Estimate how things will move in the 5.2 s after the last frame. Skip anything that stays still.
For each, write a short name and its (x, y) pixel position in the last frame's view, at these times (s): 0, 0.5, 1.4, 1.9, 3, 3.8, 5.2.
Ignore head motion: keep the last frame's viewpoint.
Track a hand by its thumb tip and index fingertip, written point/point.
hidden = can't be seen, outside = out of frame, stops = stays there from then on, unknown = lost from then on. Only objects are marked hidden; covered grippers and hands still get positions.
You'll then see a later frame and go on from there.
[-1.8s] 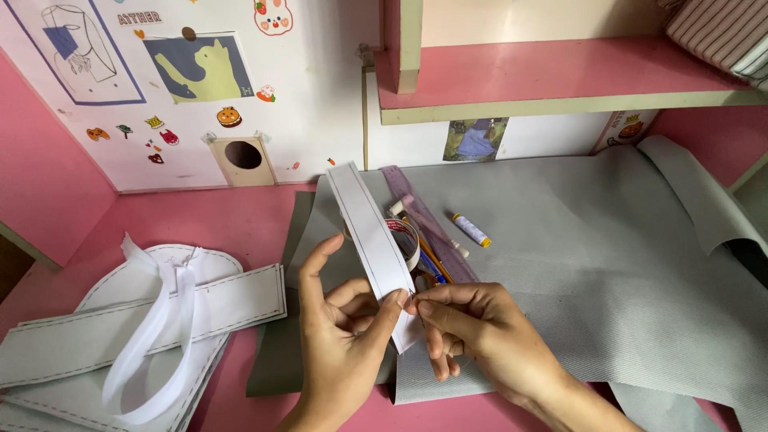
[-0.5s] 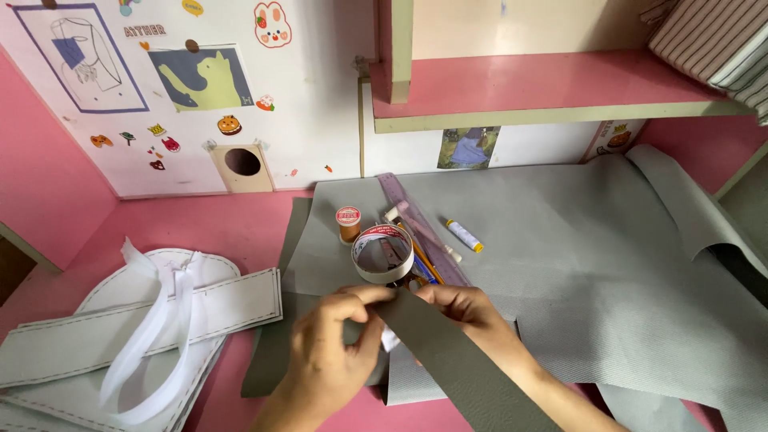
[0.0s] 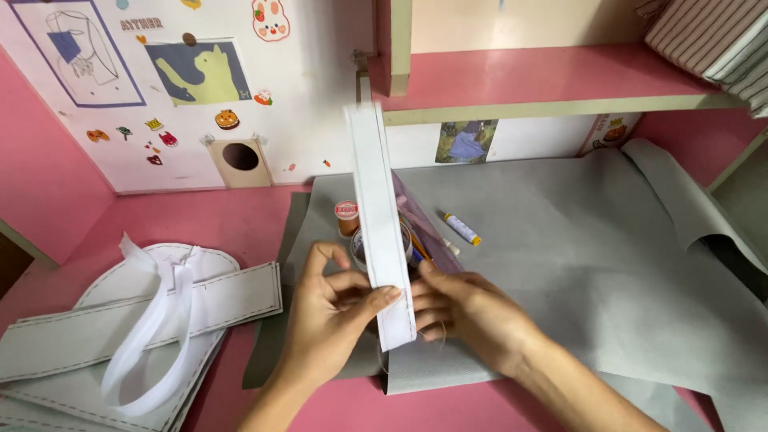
white and gray fabric strip: (383, 246) (392, 272) (388, 268) (384, 266) (355, 265) (363, 255) (378, 267)
sewing needle with thread: hidden hidden hidden hidden (461, 227) hidden (396, 295)
left hand: (394, 289)/(349, 275) (409, 302)/(371, 296) (400, 302)/(362, 296) (396, 301)/(355, 288) (357, 272)/(327, 223) (370, 272)/(367, 276) (384, 283)/(376, 303)
right hand: (417, 264)/(402, 299) (433, 275)/(428, 284) (422, 282)/(418, 277) (416, 286)/(414, 279) (457, 252)/(446, 221) (442, 260)/(425, 249) (403, 295)/(394, 306)

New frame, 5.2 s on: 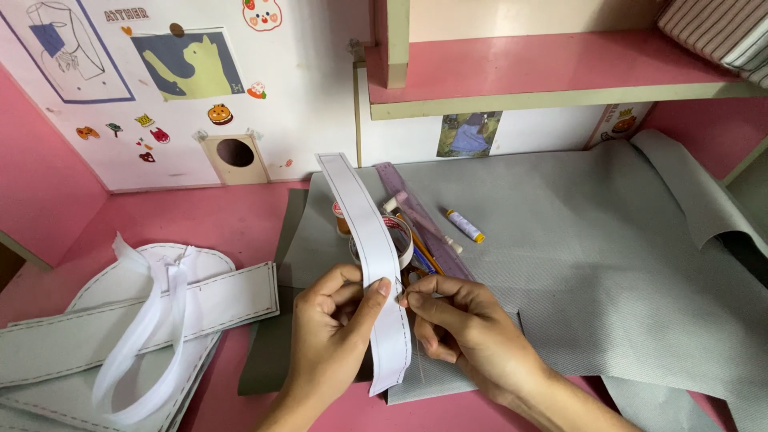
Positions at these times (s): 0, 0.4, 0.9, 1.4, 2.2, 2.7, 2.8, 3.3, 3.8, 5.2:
white and gray fabric strip: (380, 266) (379, 267) (380, 270) (379, 270) (417, 292) (367, 255) (363, 254) (364, 286) (386, 301) (391, 279)
sewing needle with thread: (400, 295) (399, 294) (400, 295) (399, 296) (401, 291) (402, 289) (404, 287) (400, 283) (389, 325) (392, 301)
left hand: (387, 283)/(378, 304) (385, 284)/(386, 296) (388, 285)/(382, 302) (387, 285)/(378, 304) (397, 306)/(400, 302) (374, 275)/(364, 293) (370, 272)/(360, 293) (366, 281)/(374, 294) (389, 308)/(380, 329) (387, 286)/(389, 314)
right hand: (407, 296)/(398, 307) (410, 295)/(398, 305) (412, 296)/(397, 305) (410, 297)/(396, 307) (411, 296)/(434, 330) (409, 298)/(407, 314) (413, 295)/(408, 304) (409, 300)/(400, 302) (398, 322)/(391, 337) (400, 309)/(390, 319)

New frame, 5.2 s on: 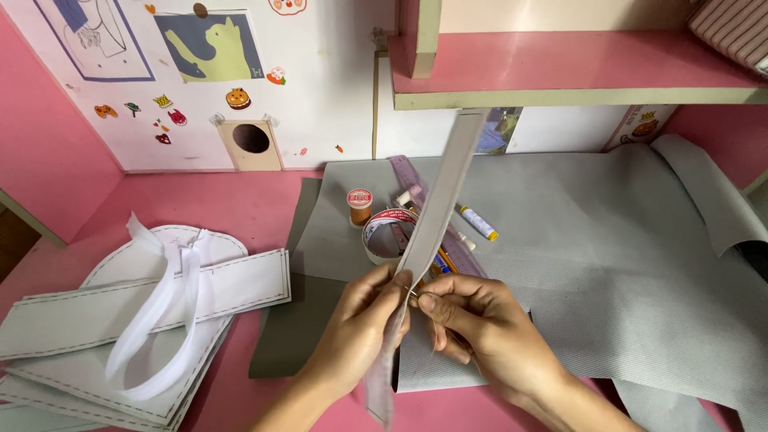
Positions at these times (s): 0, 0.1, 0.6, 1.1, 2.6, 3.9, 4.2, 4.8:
white and gray fabric strip: (412, 270) (405, 271) (399, 278) (402, 284) (418, 277) (396, 269) (384, 259) (339, 234)
sewing needle with thread: (413, 292) (418, 287) (421, 287) hidden hidden hidden (489, 230) hidden
left hand: (408, 277)/(408, 305) (405, 277)/(412, 296) (408, 281)/(414, 293) (412, 294)/(413, 315) (418, 285)/(422, 304) (401, 277)/(414, 263) (386, 263)/(378, 281) (338, 236)/(338, 217)
right hand: (421, 300)/(410, 309) (425, 293)/(422, 310) (428, 288)/(424, 301) (418, 292)/(413, 306) (445, 319)/(428, 315) (504, 253)/(491, 258) (502, 226)/(493, 236) (475, 244)/(462, 257)

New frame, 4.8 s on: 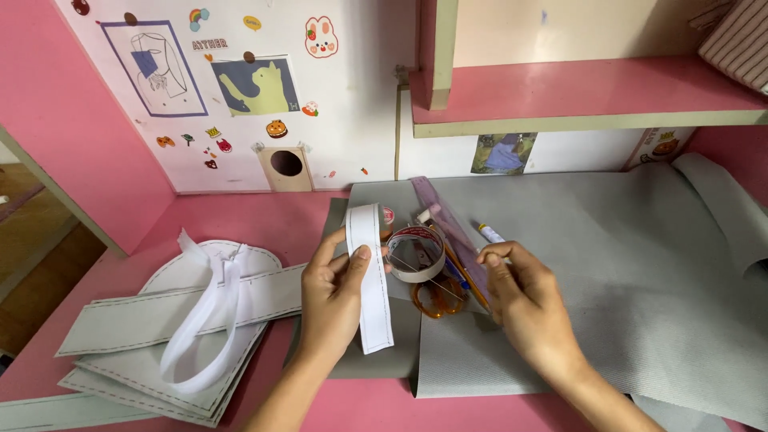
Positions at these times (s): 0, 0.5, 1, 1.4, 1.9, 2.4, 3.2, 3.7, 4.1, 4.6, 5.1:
white and gray fabric strip: (366, 247) (394, 265) (419, 274) (420, 276) (422, 275) (436, 278) (432, 274) (442, 284) (442, 290) (437, 289) (423, 277)
left hand: (366, 249)/(366, 232) (403, 271)/(400, 255) (429, 290)/(428, 274) (431, 292)/(424, 278) (432, 291)/(428, 277) (432, 292)/(423, 308) (422, 284)/(408, 300) (440, 298)/(443, 306) (444, 300)/(441, 314) (439, 296)/(442, 308) (424, 283)/(436, 282)
right hand: (490, 258)/(478, 269) (472, 275)/(463, 271) (445, 296)/(437, 314) (444, 296)/(434, 315) (445, 294)/(439, 322) (447, 296)/(441, 317) (449, 290)/(442, 306) (453, 281)/(437, 295) (464, 276)/(471, 277) (462, 281)/(456, 284) (510, 242)/(515, 248)

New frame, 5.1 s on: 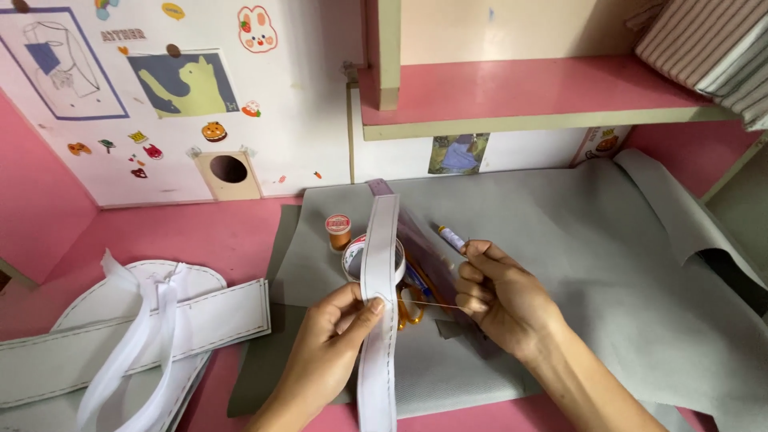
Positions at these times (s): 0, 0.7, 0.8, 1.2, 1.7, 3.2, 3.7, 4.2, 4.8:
white and gray fabric strip: (379, 295) (362, 299) (365, 301) (366, 293) (373, 297) (375, 298) (400, 323) (357, 294) (371, 321)
left hand: (380, 302)/(394, 299) (363, 308)/(370, 320) (366, 310)/(375, 321) (375, 303)/(385, 288) (381, 304)/(388, 319) (382, 304)/(375, 324) (387, 331)/(388, 337) (352, 292)/(359, 297) (376, 305)/(392, 303)
right hand: (469, 249)/(474, 256) (481, 240)/(479, 248) (481, 237)/(481, 247) (451, 259)/(445, 258) (398, 317)/(395, 331) (398, 317)/(392, 327) (405, 328)/(426, 340) (398, 318)/(409, 333) (394, 335)/(378, 341)

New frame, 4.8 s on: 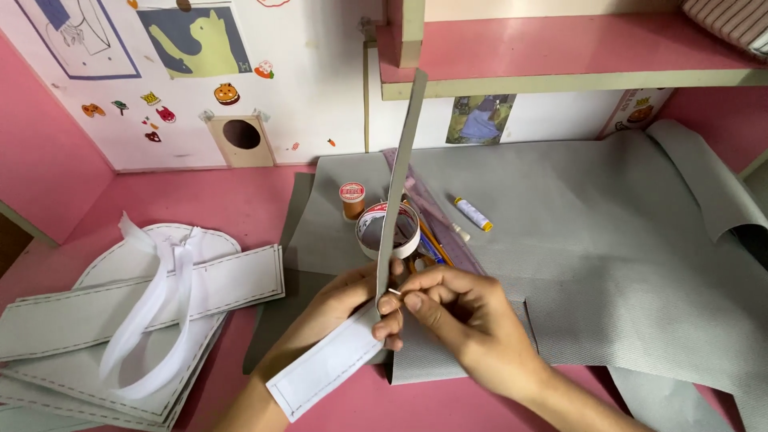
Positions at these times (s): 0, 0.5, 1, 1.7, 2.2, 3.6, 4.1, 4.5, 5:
white and gray fabric strip: (382, 288) (387, 294) (389, 291) (394, 277) (397, 278) (394, 273) (393, 266) (380, 263) (326, 231)
sewing needle with thread: (395, 292) (394, 304) (394, 301) (404, 290) (414, 288) hidden hidden hidden hidden
left hand: (387, 272)/(404, 271) (398, 288)/(404, 295) (395, 285)/(407, 287) (395, 285)/(414, 286) (408, 284)/(414, 279) (399, 277)/(395, 290) (400, 272)/(388, 292) (386, 267)/(373, 280) (325, 229)/(321, 252)
right hand: (406, 299)/(389, 306) (402, 306)/(390, 311) (405, 306)/(390, 305) (414, 291)/(398, 292) (420, 289)/(409, 295) (407, 288)/(408, 275) (414, 277)/(409, 271) (451, 300)/(438, 308) (449, 246)/(458, 258)

